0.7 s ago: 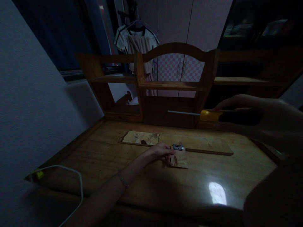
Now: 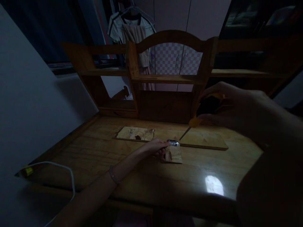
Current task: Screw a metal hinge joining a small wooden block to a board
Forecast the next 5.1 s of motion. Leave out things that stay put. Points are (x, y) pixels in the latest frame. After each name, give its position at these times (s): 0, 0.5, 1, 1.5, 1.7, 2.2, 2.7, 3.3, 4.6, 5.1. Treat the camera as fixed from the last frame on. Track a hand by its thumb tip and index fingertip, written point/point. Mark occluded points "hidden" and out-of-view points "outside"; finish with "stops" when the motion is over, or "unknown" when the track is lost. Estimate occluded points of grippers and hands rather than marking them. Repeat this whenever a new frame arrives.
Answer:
yellow and black screwdriver: (196, 121) (185, 124) (184, 124) (184, 125) (185, 125) (187, 123) (184, 124) (185, 125) (182, 125) (182, 125)
right hand: (201, 119)/(201, 99) (186, 121)/(183, 108) (185, 121)/(182, 108) (185, 120)/(183, 108) (186, 121)/(184, 108) (188, 120)/(189, 106) (185, 120)/(185, 107) (185, 120)/(185, 108) (180, 117)/(180, 108) (176, 113)/(180, 110)

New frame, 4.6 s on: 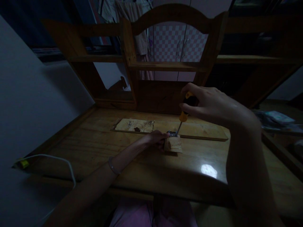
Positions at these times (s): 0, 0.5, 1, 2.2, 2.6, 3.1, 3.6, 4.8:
right hand: (182, 106)/(182, 98) (178, 103)/(182, 100) (183, 97)/(183, 99) (183, 99)/(182, 99) (186, 101)/(182, 99) (185, 100)/(185, 99) (182, 101)/(185, 99) (187, 107)/(184, 102)

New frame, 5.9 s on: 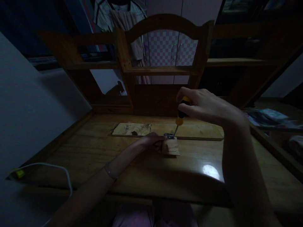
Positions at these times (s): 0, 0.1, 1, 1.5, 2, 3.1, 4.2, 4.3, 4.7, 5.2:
right hand: (179, 105)/(180, 104) (179, 106)/(178, 105) (179, 107)/(176, 103) (179, 108)/(176, 104) (179, 107)/(178, 105) (171, 102)/(178, 105) (177, 106)/(179, 104) (177, 106)/(178, 103) (178, 109)/(175, 104) (178, 109)/(174, 102)

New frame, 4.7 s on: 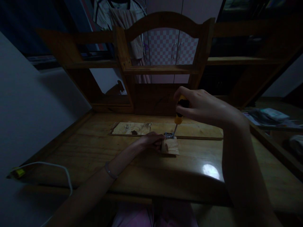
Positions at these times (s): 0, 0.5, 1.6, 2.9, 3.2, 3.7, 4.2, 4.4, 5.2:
right hand: (178, 108)/(175, 103) (177, 108)/(174, 101) (176, 111)/(173, 102) (176, 106)/(176, 103) (177, 108)/(176, 102) (178, 108)/(178, 104) (181, 107)/(182, 103) (180, 106)/(183, 102) (176, 108)/(178, 99)

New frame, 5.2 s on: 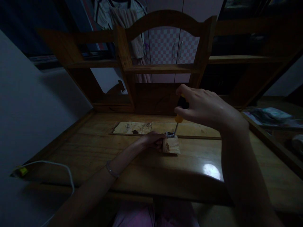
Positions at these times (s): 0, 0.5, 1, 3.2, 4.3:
right hand: (177, 107)/(178, 98) (177, 104)/(177, 102) stops

